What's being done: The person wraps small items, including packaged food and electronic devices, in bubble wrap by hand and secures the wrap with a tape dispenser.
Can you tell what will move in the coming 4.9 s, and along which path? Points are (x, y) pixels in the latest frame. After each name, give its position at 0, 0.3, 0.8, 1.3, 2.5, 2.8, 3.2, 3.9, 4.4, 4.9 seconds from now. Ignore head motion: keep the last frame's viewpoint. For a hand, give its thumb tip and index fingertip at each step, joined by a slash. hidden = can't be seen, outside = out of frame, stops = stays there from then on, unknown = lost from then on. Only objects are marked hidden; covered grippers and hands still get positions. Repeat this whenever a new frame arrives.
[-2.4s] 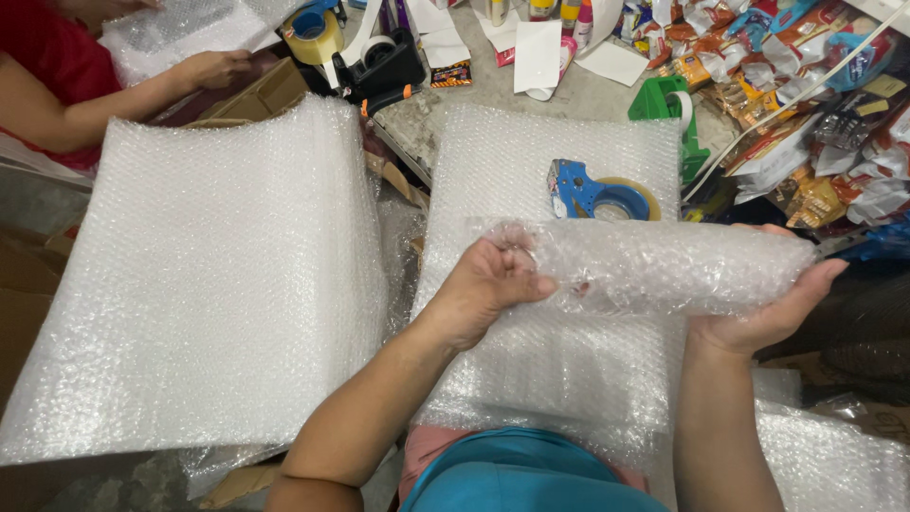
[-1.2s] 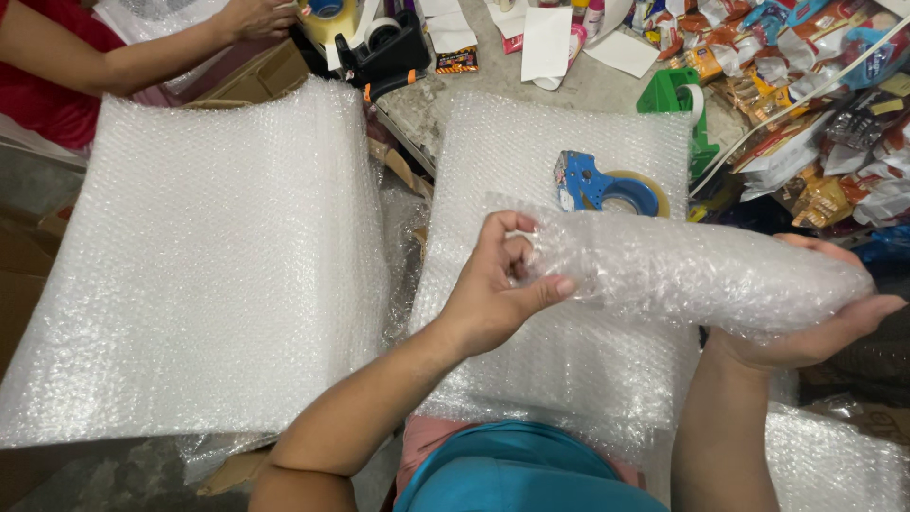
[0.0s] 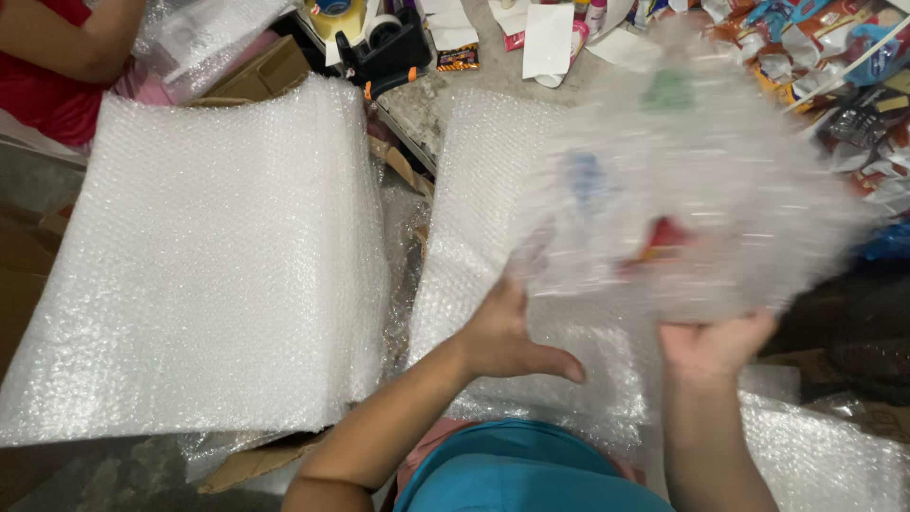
bubble-wrapped oblong package: (668, 235) (621, 260) (609, 274) (601, 298) (554, 240) (548, 240) (545, 258) (537, 252) (554, 251) (521, 229)
blue handheld tape dispenser: (604, 188) (604, 188) (604, 188) (604, 188) (611, 203) (638, 157) (642, 237) (655, 379) (684, 310) (635, 348)
left hand: (577, 378)/(545, 230) (564, 338)/(552, 225) (582, 313)/(594, 236) (571, 343)/(620, 261) (565, 263)/(576, 216) (562, 274)/(572, 244) (576, 274)/(490, 172) (520, 278)/(550, 201) (573, 282)/(468, 157) (490, 253)/(510, 191)
right hand: (787, 264)/(735, 212) (688, 271)/(664, 237) (670, 277)/(629, 238) (635, 292)/(637, 284) (607, 245)/(625, 193) (625, 203)/(644, 149) (652, 217)/(631, 151) (670, 434)/(629, 375) (689, 348)/(676, 265) (642, 393)/(618, 342)

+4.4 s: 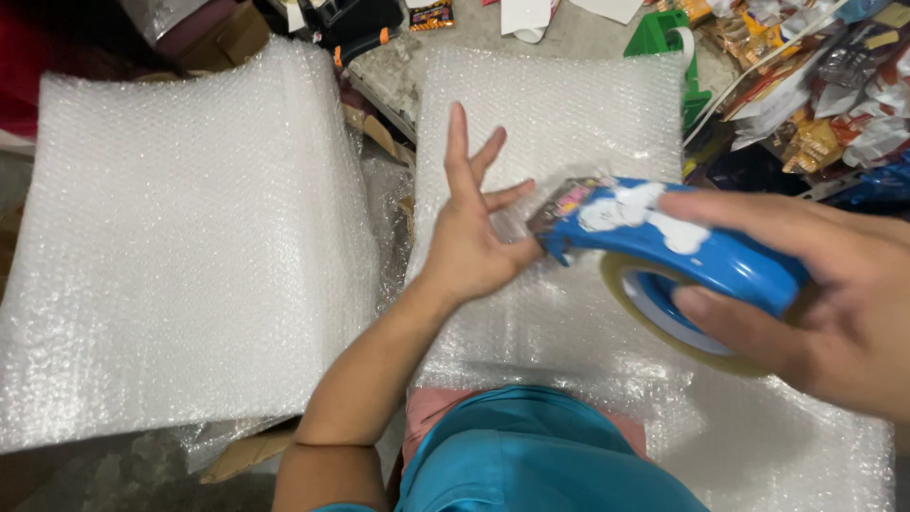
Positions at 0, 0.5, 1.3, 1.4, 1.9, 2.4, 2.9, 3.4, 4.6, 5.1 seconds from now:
bubble-wrapped oblong package: (540, 213) (506, 191) (511, 231) (517, 229) (499, 219) (502, 217) (518, 245) (569, 262) (596, 241) (607, 256)
blue handheld tape dispenser: (675, 267) (624, 311) (716, 223) (705, 226) (600, 304) (564, 301) (573, 114) (597, 149) stops
white paper label: hidden hidden hidden hidden hidden hidden hidden hidden (713, 207) (647, 296)
left hand: (561, 245)/(448, 115) (475, 218)/(493, 150) (472, 264)/(463, 215) (481, 260)/(467, 217) (452, 202)/(451, 191) (461, 207)/(455, 186) (503, 278)/(480, 224) (562, 297)/(543, 261) (604, 253)/(565, 201) (627, 209)/(623, 214)
right hand: (680, 307)/(667, 222) (631, 355)/(608, 305) (811, 251)/(786, 200) (793, 250)/(769, 200) (614, 325)/(614, 262) (571, 332)/(547, 295) (560, 160)/(555, 127) (588, 276)/(586, 216) (713, 200)/(734, 184) (665, 291)/(723, 195)

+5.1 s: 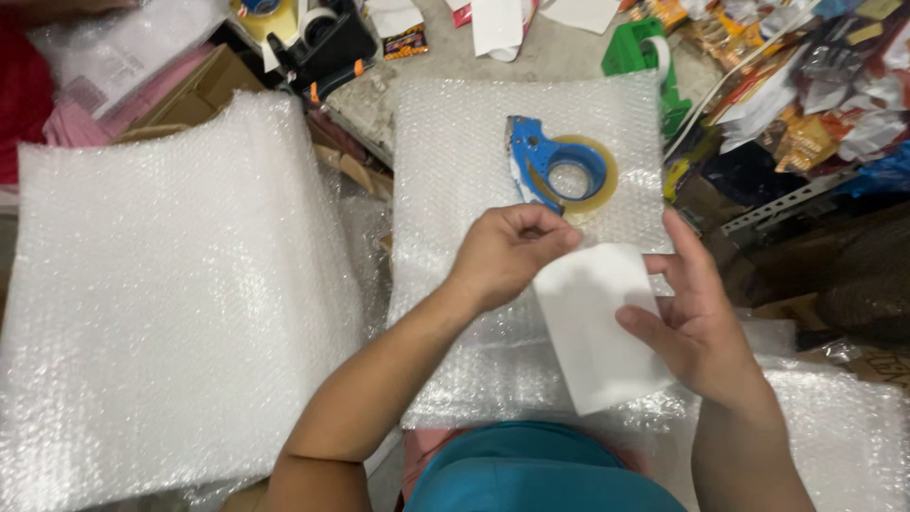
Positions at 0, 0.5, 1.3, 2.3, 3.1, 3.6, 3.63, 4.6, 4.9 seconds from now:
bubble-wrapped oblong package: (562, 284) (550, 271) (538, 289) (532, 278) (537, 273) (548, 285) (548, 286) (501, 272) (486, 274)
white paper label: (603, 324) (528, 318) (527, 313) (518, 279) (527, 278) (535, 284) (536, 285) (502, 253) (484, 263)
left hand: (575, 237)/(574, 240) (523, 247)/(509, 248) (519, 354)/(529, 251) (487, 344)/(508, 311) (494, 345)/(514, 312) (500, 359)/(526, 328) (498, 359)/(525, 327) (454, 314)/(427, 250) (447, 336)/(400, 269)
right hand: (618, 319)/(665, 217) (553, 300)/(561, 256) (559, 362)/(541, 280) (662, 97)/(673, 95) (685, 133)/(684, 139) (549, 317)/(562, 325) (548, 316)/(566, 329) (595, 282)/(614, 252) (505, 303)/(595, 211)

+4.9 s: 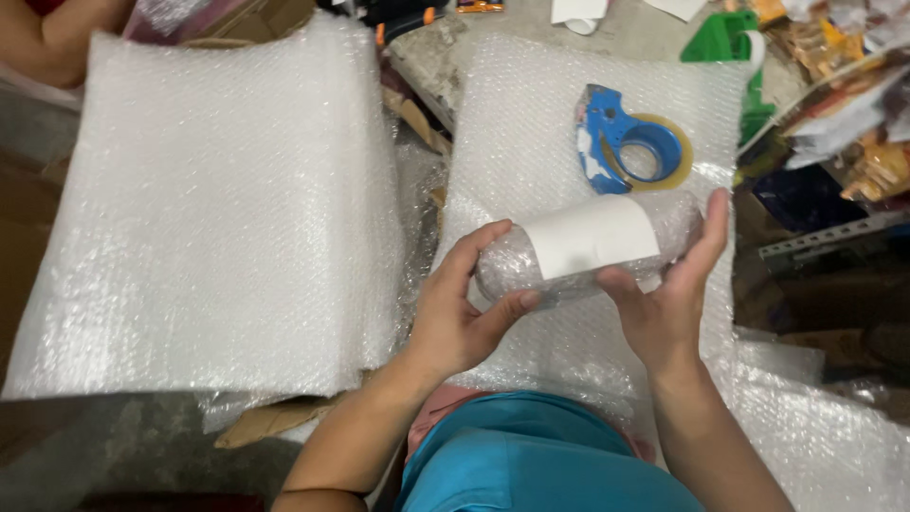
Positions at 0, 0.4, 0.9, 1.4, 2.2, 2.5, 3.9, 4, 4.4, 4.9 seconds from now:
bubble-wrapped oblong package: (589, 247) (338, 279) outside (275, 507) hidden hidden hidden hidden hidden hidden
blue handheld tape dispenser: (631, 144) (631, 144) hidden hidden (640, 151) (819, 100) (801, 90) stops
white paper label: (590, 236) (310, 255) outside hidden hidden hidden hidden hidden hidden hidden
bubble wrap sheet: (590, 225) (590, 225) (590, 225) (590, 225) (590, 225) (590, 225) (588, 245) (599, 248) (606, 257) (594, 253)
left hand: (538, 300)/(505, 225) (233, 379)/(183, 281) outside outside/(229, 506) (583, 265)/(573, 204) (581, 260)/(574, 200) (511, 217)/(496, 218) (564, 225)/(544, 225) (646, 233)/(626, 199) (657, 309)/(643, 233)
right hand: (601, 281)/(717, 207) (435, 331)/(479, 170) outside/(93, 406) (284, 499)/(237, 492) (625, 194)/(652, 170) (769, 152)/(815, 145) (673, 210)/(681, 179) (638, 204)/(634, 174) (718, 219)/(727, 193) (702, 270)/(757, 209)

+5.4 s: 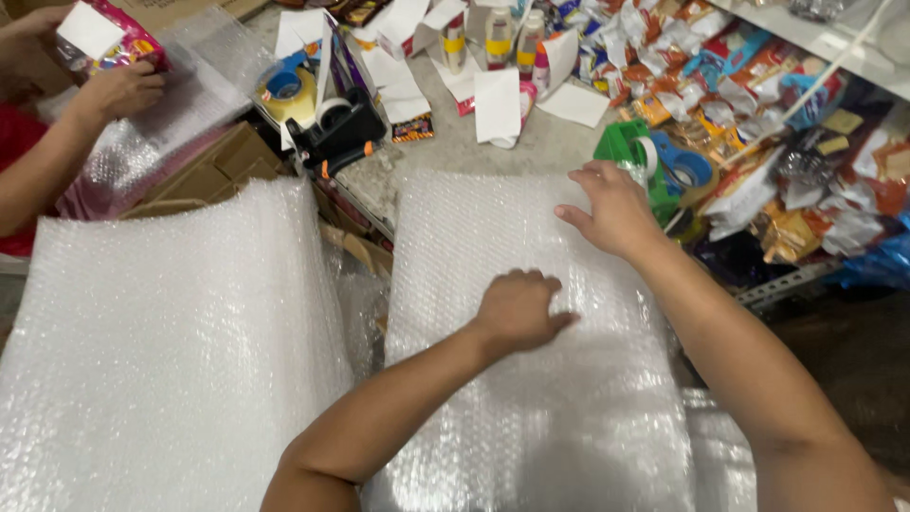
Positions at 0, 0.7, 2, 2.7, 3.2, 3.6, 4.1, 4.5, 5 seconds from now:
pink and white Gluta-C tube pack: (542, 65) hidden hidden (605, 256) (612, 342) (611, 329) stops
long white paper label: (560, 54) hidden hidden (814, 338) outside (906, 321) (777, 275) outside (674, 284)
short white paper slip: hidden hidden hidden (729, 439) outside (737, 429) (661, 394) (595, 400) (539, 408)
left hand: (573, 325)/(550, 296) (532, 53)/(530, 54) (568, 48)/(567, 38) (582, 291)/(587, 285) (603, 339)/(626, 311) (712, 405)/(713, 376) (644, 346)/(640, 348) (570, 345)/(576, 347) (524, 352)/(534, 362)
right hand: (559, 213)/(575, 175) (520, 151)/(529, 167) (553, 122)/(554, 129) (781, 333)/(757, 307) outside outside (866, 214)/(875, 210) outside (659, 244)/(677, 221)

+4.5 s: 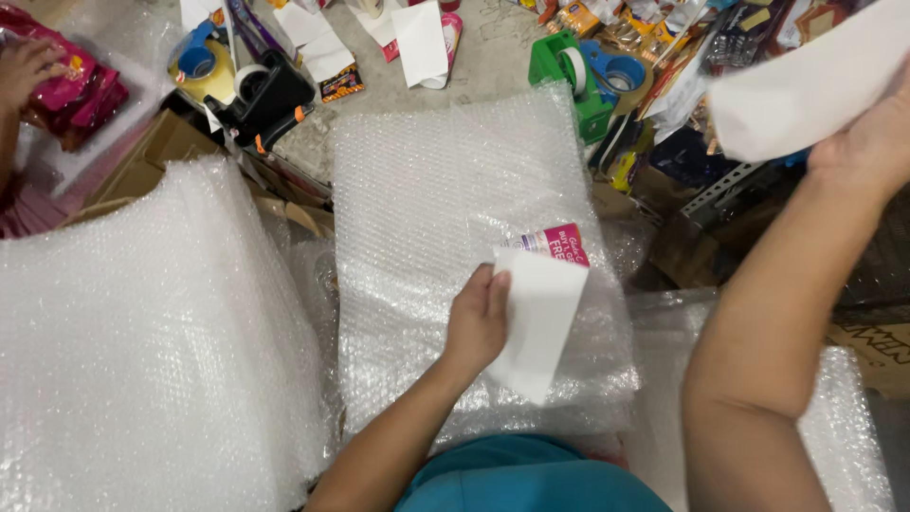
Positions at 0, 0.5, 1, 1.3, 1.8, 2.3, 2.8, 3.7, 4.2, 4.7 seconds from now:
bubble wrap sheet: (476, 270) (476, 270) (476, 270) (476, 270) (476, 270) (476, 270) (498, 282) (550, 284) (545, 263) (539, 231)
pink and white Gluta-C tube pack: (547, 247) (547, 247) (547, 247) (547, 247) (560, 283) (541, 273) (545, 331) (556, 302) (548, 282) (545, 245)
long white paper label: (810, 88) (618, 206) (593, 187) (593, 187) hidden hidden hidden hidden hidden hidden
short white paper slip: (537, 321) (490, 340) (492, 270) (555, 220) (557, 280) (531, 271) (537, 334) (550, 307) (547, 283) hidden
left hand: (507, 274)/(516, 276) (468, 290)/(482, 299) (458, 243)/(459, 252) (518, 234)/(529, 221) (540, 317)/(531, 240) (531, 352)/(529, 297) (495, 449)/(518, 405) (529, 308)/(503, 306) (532, 282)/(511, 260) (526, 219)/(513, 224)
right hand: (869, 51)/(873, 34) (604, 170)/(618, 145) (605, 150)/(631, 133) (595, 229)/(593, 203) (573, 306)/(572, 281) (558, 310)/(527, 241) (563, 364)/(522, 298) (559, 275)/(538, 270) (544, 316)/(547, 259) (537, 235)/(541, 211)

